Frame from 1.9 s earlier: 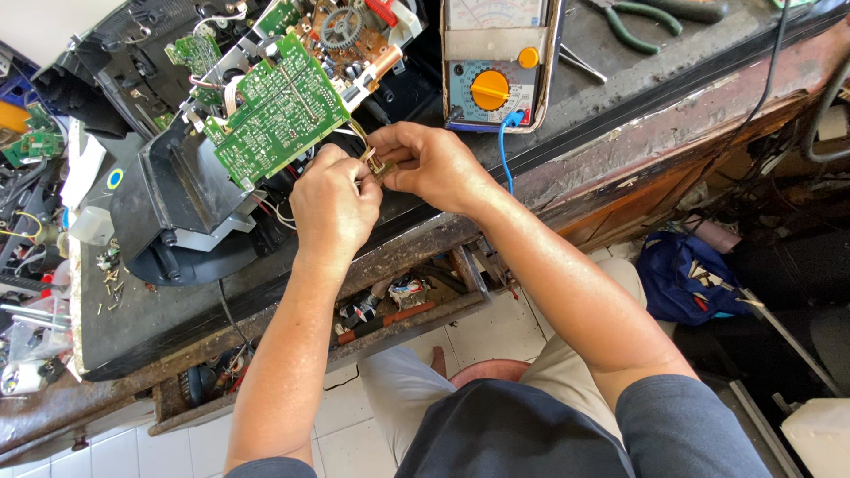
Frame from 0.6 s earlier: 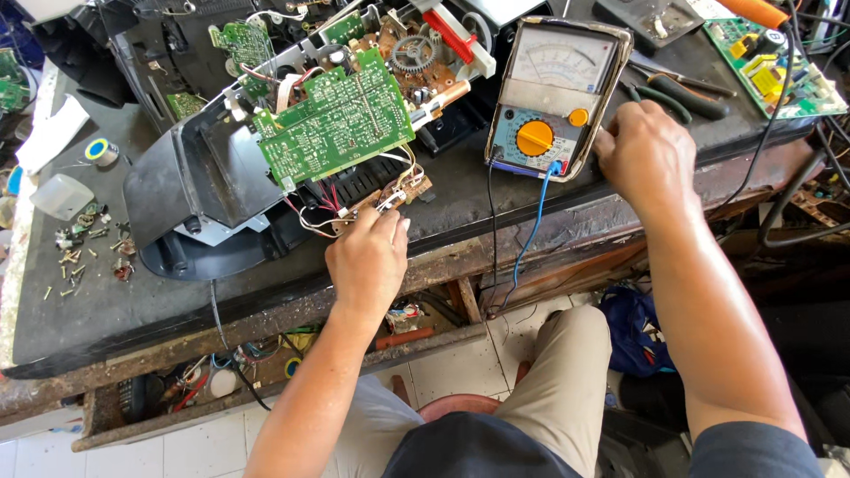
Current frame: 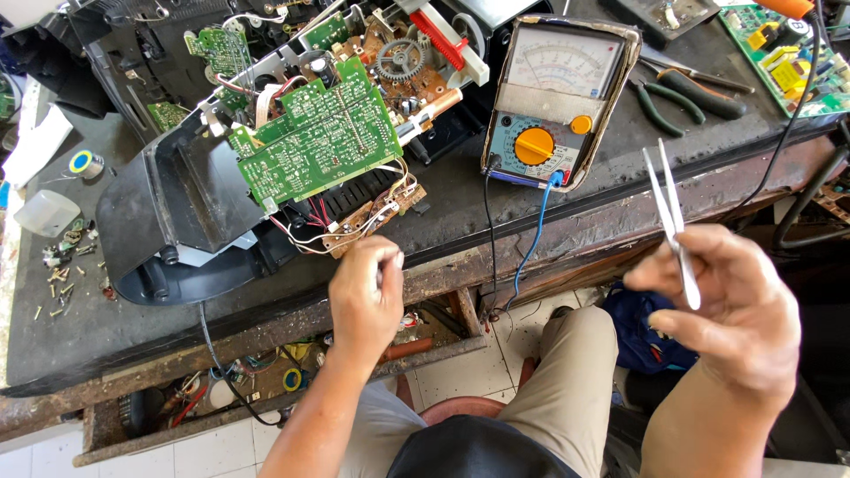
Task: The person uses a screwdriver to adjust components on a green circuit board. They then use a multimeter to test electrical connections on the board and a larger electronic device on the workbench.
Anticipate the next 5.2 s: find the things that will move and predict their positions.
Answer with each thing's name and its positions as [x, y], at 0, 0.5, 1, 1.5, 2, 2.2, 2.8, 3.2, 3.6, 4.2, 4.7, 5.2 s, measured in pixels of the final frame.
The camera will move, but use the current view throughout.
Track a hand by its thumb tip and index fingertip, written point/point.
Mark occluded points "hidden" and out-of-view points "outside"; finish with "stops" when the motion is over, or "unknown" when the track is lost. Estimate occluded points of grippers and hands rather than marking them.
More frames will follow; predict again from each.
metal tweezers: [672, 223] [491, 228] [493, 233] [480, 246] [438, 198] [420, 188] [407, 172] [404, 175] [404, 178] [401, 198] [393, 203] [396, 194]
small narrow circuit board with wires: [376, 219] [376, 219] [376, 219] [376, 219] [403, 202] [398, 202] [402, 207] [401, 209] [399, 210] stops
left hand: [396, 256]/[397, 256] [429, 277]/[423, 273] [428, 273]/[417, 274] [429, 281]/[417, 283] [410, 230]/[393, 205] [399, 218]/[392, 187] [392, 223]/[393, 191] [393, 226]/[397, 191] [393, 224]/[393, 199] stops
right hand: [657, 320]/[684, 246] [472, 238]/[471, 225] [479, 247]/[492, 224] [466, 261]/[479, 239] [421, 208]/[429, 200] [406, 199]/[415, 190] [399, 196]/[404, 180] [395, 198]/[402, 178] [396, 197]/[402, 179] [391, 210]/[403, 200] [387, 212]/[395, 204] [386, 212]/[396, 195]

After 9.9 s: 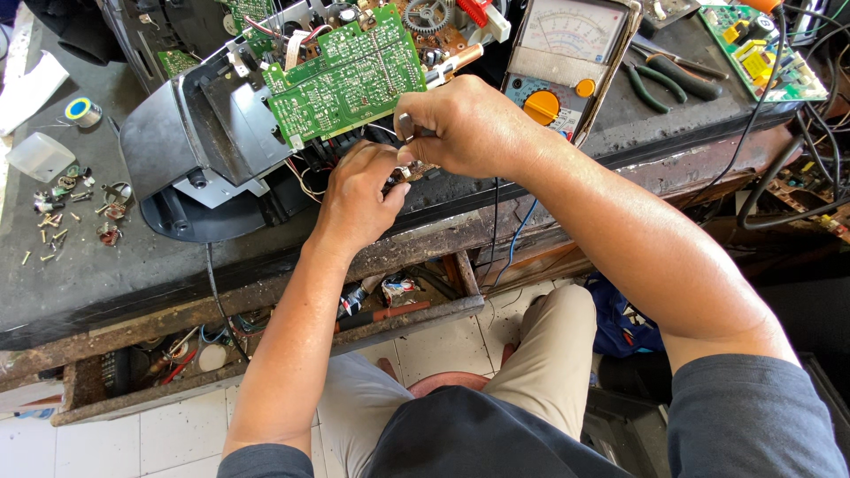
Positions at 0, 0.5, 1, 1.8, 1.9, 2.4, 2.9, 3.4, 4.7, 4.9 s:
metal tweezers: [406, 130] [410, 129] [410, 127] [406, 128] [406, 128] [415, 128] [484, 152] [458, 191] [434, 201] [431, 203]
small narrow circuit board with wires: [404, 174] [408, 172] [409, 171] [409, 172] [409, 172] [416, 169] [417, 167] stops
right hand: [402, 155]/[411, 135] [403, 151]/[414, 131] [405, 149]/[417, 131] [403, 149]/[412, 132] [404, 149]/[411, 131] [407, 151]/[417, 129] [469, 157]/[484, 145] [442, 191]/[457, 185] [425, 198]/[432, 203] [423, 200]/[430, 205]

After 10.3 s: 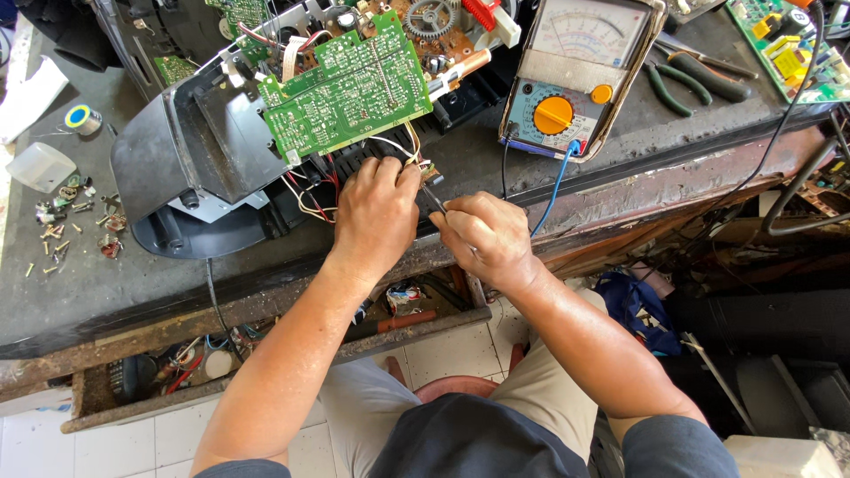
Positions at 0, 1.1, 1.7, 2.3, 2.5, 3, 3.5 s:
metal tweezers: [446, 215] [444, 215] [469, 234] [490, 239] [514, 241] [705, 157] [727, 104]
small narrow circuit board with wires: [426, 173] [426, 173] [422, 172] [423, 173] [420, 170] [421, 155] [398, 167]
left hand: [407, 193]/[412, 176] [406, 195]/[412, 179] [403, 195]/[411, 179] [403, 197]/[409, 180] [403, 193]/[408, 175] [404, 165]/[410, 159] [398, 162]/[410, 162]
right hand: [437, 214]/[445, 221] [433, 207]/[443, 215] [457, 230]/[469, 237] [473, 237]/[489, 240] [497, 242]/[518, 243] [749, 131]/[727, 144] [791, 33]/[747, 34]

